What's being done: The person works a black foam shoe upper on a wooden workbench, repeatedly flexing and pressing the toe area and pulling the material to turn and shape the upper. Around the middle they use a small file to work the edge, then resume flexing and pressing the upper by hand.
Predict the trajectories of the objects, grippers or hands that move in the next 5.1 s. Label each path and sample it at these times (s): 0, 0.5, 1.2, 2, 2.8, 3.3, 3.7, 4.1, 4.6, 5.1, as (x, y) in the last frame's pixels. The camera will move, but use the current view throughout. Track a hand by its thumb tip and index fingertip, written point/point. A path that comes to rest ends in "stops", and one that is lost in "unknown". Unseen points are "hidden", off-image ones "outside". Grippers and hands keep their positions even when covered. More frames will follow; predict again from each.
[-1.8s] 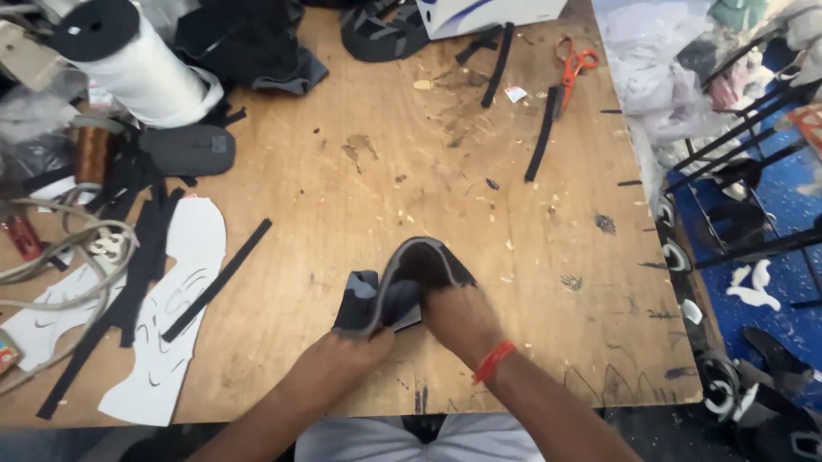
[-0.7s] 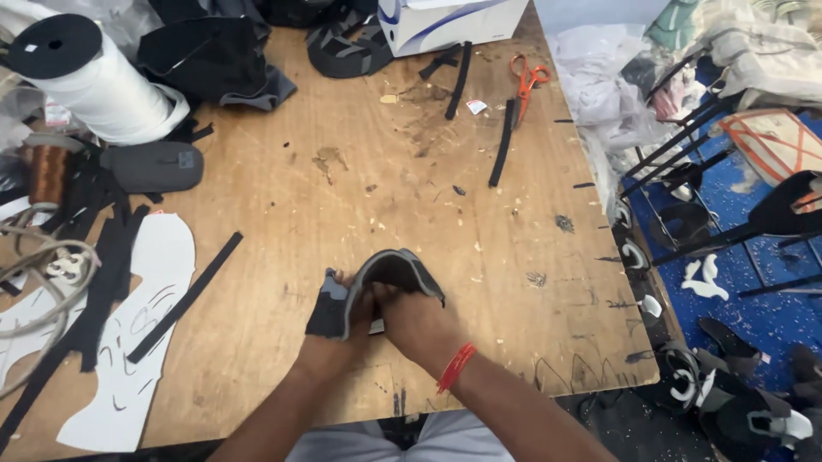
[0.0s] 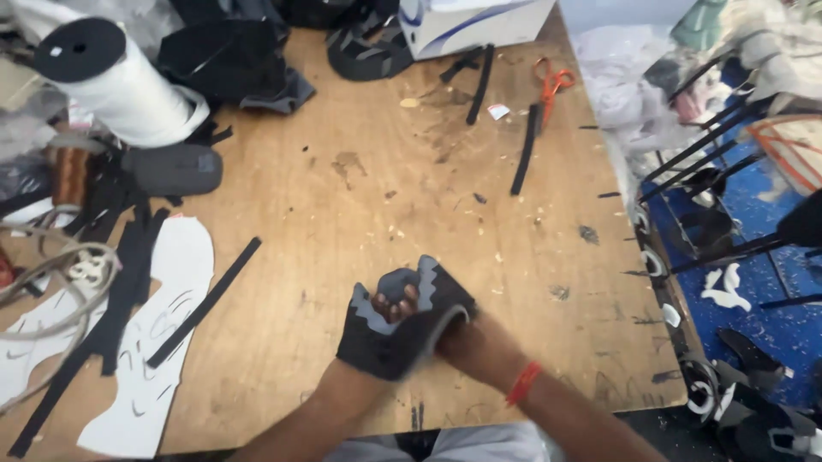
black shoe upper with grey trim: (405, 318) (414, 298) (422, 291) (332, 288) (348, 296) (365, 286) (371, 306) (363, 297) (378, 314) (329, 353)
left hand: (406, 324)/(418, 301) (384, 374)/(386, 370) (412, 371)/(416, 363) (358, 295)/(356, 290) (372, 307)/(385, 268) (385, 301)/(396, 278) (383, 345)/(385, 299) (364, 330)/(378, 295) (411, 393)/(397, 373) (431, 389)/(412, 337)
right hand: (429, 330)/(398, 302) (441, 317)/(438, 316) (420, 318)/(412, 297) (378, 284)/(379, 282) (416, 309)/(403, 302) (413, 326)/(411, 312) (390, 364)/(403, 305) (381, 365)/(389, 307) (388, 339)/(382, 310) (364, 323)/(344, 279)

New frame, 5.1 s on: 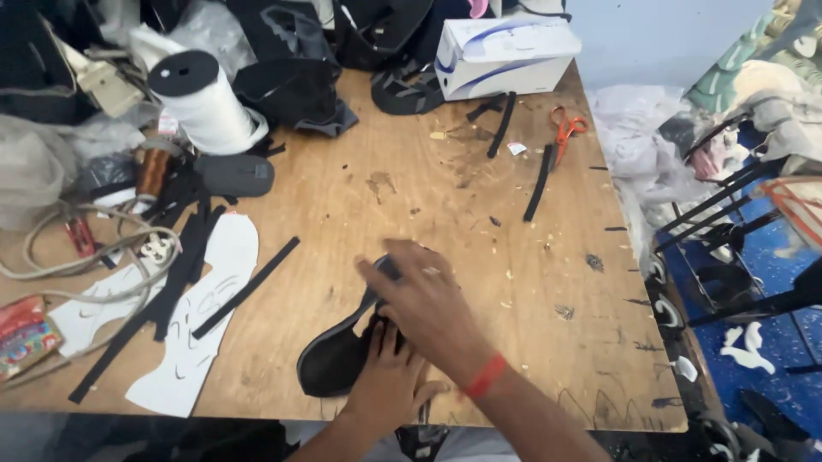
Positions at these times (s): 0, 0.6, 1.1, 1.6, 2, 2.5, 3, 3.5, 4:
black shoe upper with grey trim: (356, 334) (415, 281) (428, 301) (432, 301) (444, 300) (434, 299) (431, 307) (437, 297) (440, 314)
left hand: (441, 385)/(428, 335) (392, 314)/(396, 286) (387, 320)/(399, 300) (394, 325)/(402, 311) (405, 322)/(408, 313) (417, 353)/(409, 315) (423, 376)/(416, 321) (432, 401)/(420, 347) (430, 421)/(428, 401)
right hand: (391, 305)/(379, 263) (407, 315)/(394, 301) (417, 311)/(413, 300) (420, 297)/(414, 286) (429, 301)/(427, 287) (430, 319)/(421, 298) (436, 365)/(416, 357) (417, 331)/(399, 315) (416, 366)/(394, 339)

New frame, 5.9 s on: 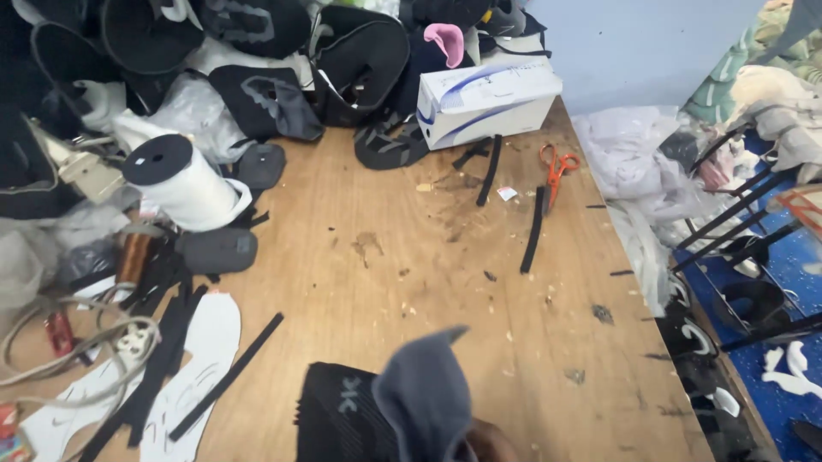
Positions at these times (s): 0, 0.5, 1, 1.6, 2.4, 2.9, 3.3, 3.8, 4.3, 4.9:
black shoe upper with grey trim: hidden outside outside (362, 419) (366, 407) (369, 417) (381, 418) (374, 433) (394, 409) (361, 383)

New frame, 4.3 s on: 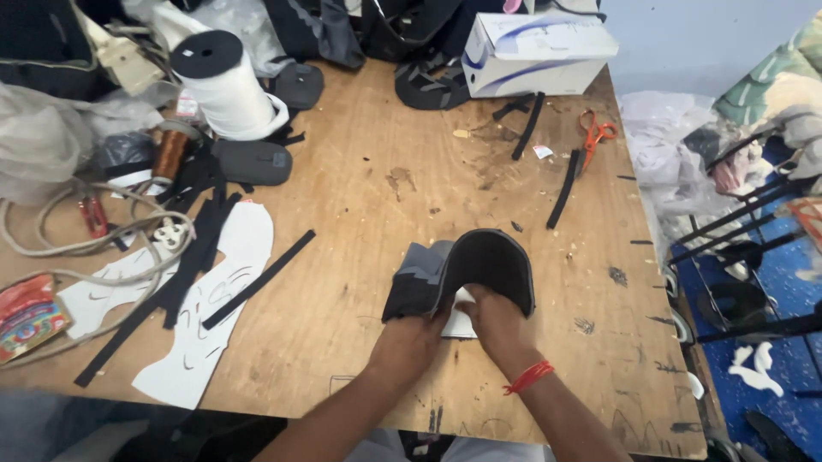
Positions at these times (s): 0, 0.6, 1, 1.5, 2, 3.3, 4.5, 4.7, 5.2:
black shoe upper with grey trim: (462, 273) (439, 251) (463, 257) (459, 291) (459, 297) (430, 279) (449, 301) stops
left hand: (431, 333)/(437, 312) (462, 332)/(450, 298) (458, 333)/(448, 304) (470, 316)/(464, 282) (461, 340)/(466, 308) (423, 329)/(436, 293) (414, 353)/(430, 323) (415, 352)/(431, 327) (421, 347)/(436, 323)
right hand: (460, 308)/(466, 290) (428, 288)/(430, 289) (458, 292)/(464, 294) (464, 302)/(444, 290) (463, 303)/(448, 294) (453, 329)/(448, 306) (472, 308)/(458, 285) (449, 311)/(442, 306) (471, 320)/(465, 292)

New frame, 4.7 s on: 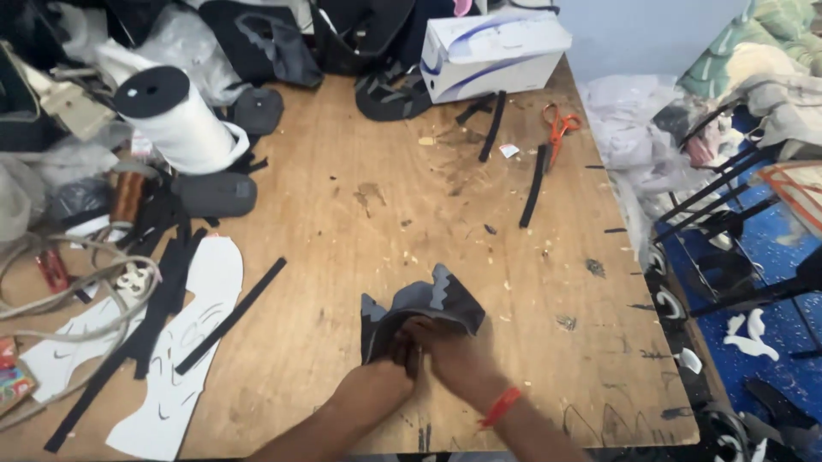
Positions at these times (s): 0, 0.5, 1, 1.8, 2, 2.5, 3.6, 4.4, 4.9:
black shoe upper with grey trim: (419, 314) (422, 312) (421, 304) (368, 333) (374, 328) (369, 324) (377, 341) (365, 329) (382, 337)
left hand: (393, 376)/(407, 347) (400, 369)/(412, 342) (441, 379)/(447, 372) (382, 339)/(388, 300) (388, 333)/(398, 298) (389, 340)/(392, 309) (392, 347)/(391, 313) (370, 358)/(381, 319) (398, 390)/(400, 373)
right hand: (419, 330)/(413, 325) (441, 335)/(433, 308) (385, 355)/(392, 319) (413, 339)/(406, 327) (414, 344)/(404, 324) (413, 347)/(418, 343) (396, 387)/(405, 353) (390, 381)/(385, 343) (390, 351)/(373, 322)

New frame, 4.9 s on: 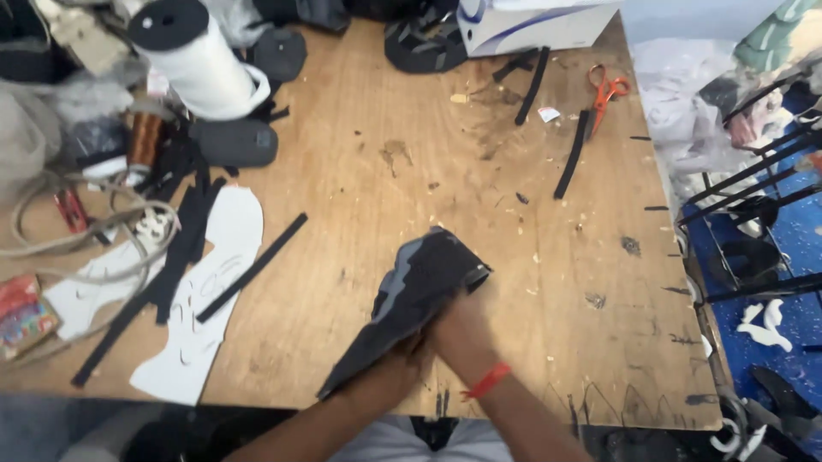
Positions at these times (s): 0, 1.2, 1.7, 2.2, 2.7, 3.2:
black shoe upper with grey trim: (408, 298) (455, 279) (472, 293) (471, 283) (480, 289) (472, 292)
left hand: (420, 350)/(423, 334) (421, 325)/(425, 310) (425, 312)/(431, 284) (424, 313)/(431, 285) (429, 323)/(436, 296) (441, 339)/(432, 303)
right hand: (416, 313)/(401, 282) (440, 321)/(419, 298) (463, 312)/(442, 283) (449, 278)/(449, 266) (467, 292)/(452, 275) (474, 317)/(470, 310)

